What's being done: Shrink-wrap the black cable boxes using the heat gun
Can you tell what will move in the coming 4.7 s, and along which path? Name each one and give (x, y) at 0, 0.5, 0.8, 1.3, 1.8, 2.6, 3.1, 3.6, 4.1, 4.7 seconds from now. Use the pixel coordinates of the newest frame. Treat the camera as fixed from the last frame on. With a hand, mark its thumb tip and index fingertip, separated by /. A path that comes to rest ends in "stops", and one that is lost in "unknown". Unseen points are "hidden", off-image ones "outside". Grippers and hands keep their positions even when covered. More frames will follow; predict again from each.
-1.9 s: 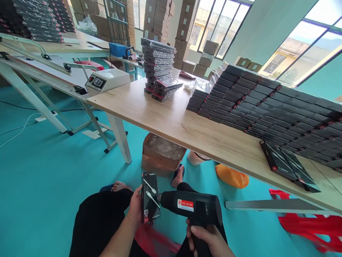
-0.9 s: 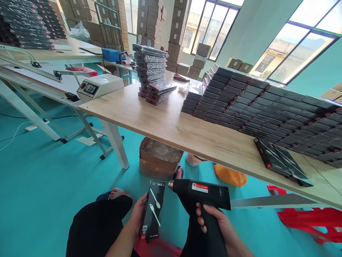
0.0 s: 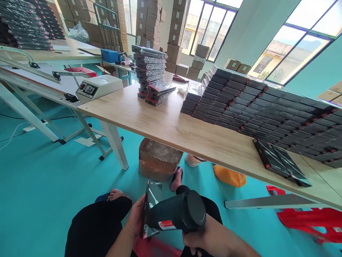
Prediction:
black heat gun: (181, 213) (188, 182) (184, 184) (179, 196) (186, 187) (188, 220) (196, 218) (182, 190) (188, 210) (191, 219)
black cable box: (152, 206) (155, 210) (155, 210) (152, 212) (153, 211) (151, 206) (146, 198) (150, 216) (145, 207) (139, 199)
left hand: (151, 194)/(153, 191) (152, 195)/(156, 193) (152, 194)/(156, 193) (152, 194)/(157, 194) (151, 195)/(152, 195) (147, 193)/(152, 186) (143, 189)/(150, 184) (152, 192)/(158, 196) unknown
right hand: (185, 232)/(189, 235) (185, 202)/(183, 199) (183, 203)/(182, 200) (184, 227)/(186, 228) (190, 213)/(190, 208) (197, 255)/(198, 251) (195, 254)/(194, 256) (182, 210)/(181, 206) (196, 236)/(193, 229) (190, 245)/(188, 246)

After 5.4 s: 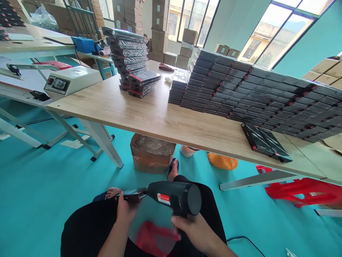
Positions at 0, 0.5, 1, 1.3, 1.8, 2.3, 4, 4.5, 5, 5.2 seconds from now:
black heat gun: (176, 198) (187, 197) (195, 197) (194, 201) (189, 202) (179, 177) (188, 184) (166, 201) (178, 212) (188, 199)
black cable box: (132, 195) (136, 195) (136, 195) (137, 195) (142, 198) hidden hidden (147, 200) (144, 202) (139, 197)
left hand: (128, 191)/(134, 184) (128, 192)/(133, 185) (131, 197)/(133, 186) (132, 197)/(133, 190) (138, 198)/(138, 196) unknown
right hand: (175, 221)/(176, 224) (180, 216)/(178, 214) (196, 215)/(190, 213) (195, 221)/(189, 218) (186, 222)/(181, 218) (176, 196)/(174, 195) (188, 197)/(183, 197) (174, 223)/(174, 221) (191, 233)/(191, 231) (187, 226)/(184, 223)

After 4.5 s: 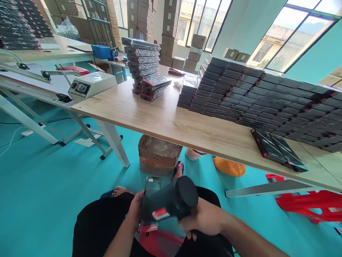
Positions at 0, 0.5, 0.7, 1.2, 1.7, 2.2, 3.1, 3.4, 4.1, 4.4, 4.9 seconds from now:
black heat gun: (172, 201) (184, 213) (193, 201) (183, 199) (194, 196) (201, 195) (190, 196) (183, 193) (198, 187) (193, 189) (194, 190)
black cable box: (151, 200) (148, 201) (143, 196) (137, 194) (142, 193) (143, 196) (151, 194) (150, 195) (152, 193) stops
left hand: (147, 192)/(146, 191) (144, 189)/(145, 188) (137, 186)/(144, 185) (132, 188)/(137, 183) (133, 189)/(139, 184) (137, 196)/(138, 187) (151, 198)/(150, 191) (150, 199)/(151, 192) (146, 197)/(149, 190) stops
right hand: (179, 223)/(180, 221) (196, 235)/(196, 233) (192, 228)/(188, 225) (182, 219)/(181, 219) (190, 211)/(186, 211) (200, 213)/(195, 212) (187, 219)/(184, 215) (182, 214)/(181, 209) (193, 203)/(191, 202) (190, 209)/(189, 206) (190, 211)/(188, 207)

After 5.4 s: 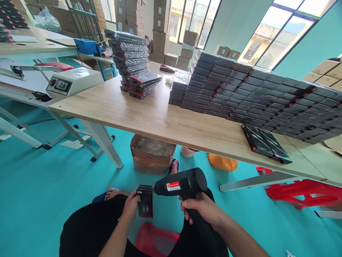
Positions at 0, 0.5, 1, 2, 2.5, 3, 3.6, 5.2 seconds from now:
black heat gun: (183, 185) (180, 208) (184, 220) (176, 180) (175, 207) (178, 198) (186, 190) (182, 220)
black cable box: (145, 201) (143, 202) (140, 200) (145, 208) (135, 201) (144, 198) (150, 197) (140, 203)
left hand: (141, 199)/(143, 192) (137, 196)/(138, 192) (135, 195)/(134, 192) (143, 189)/(149, 191) (131, 193)/(133, 189) (150, 200)/(149, 193) (147, 200)/(149, 194) (136, 196)/(136, 194)
right hand: (184, 204)/(182, 201) (184, 234)/(182, 229) (186, 247)/(186, 246) (175, 200)/(175, 197) (177, 234)/(175, 233) (179, 221)/(177, 215) (183, 211)/(182, 206) (187, 250)/(184, 246)

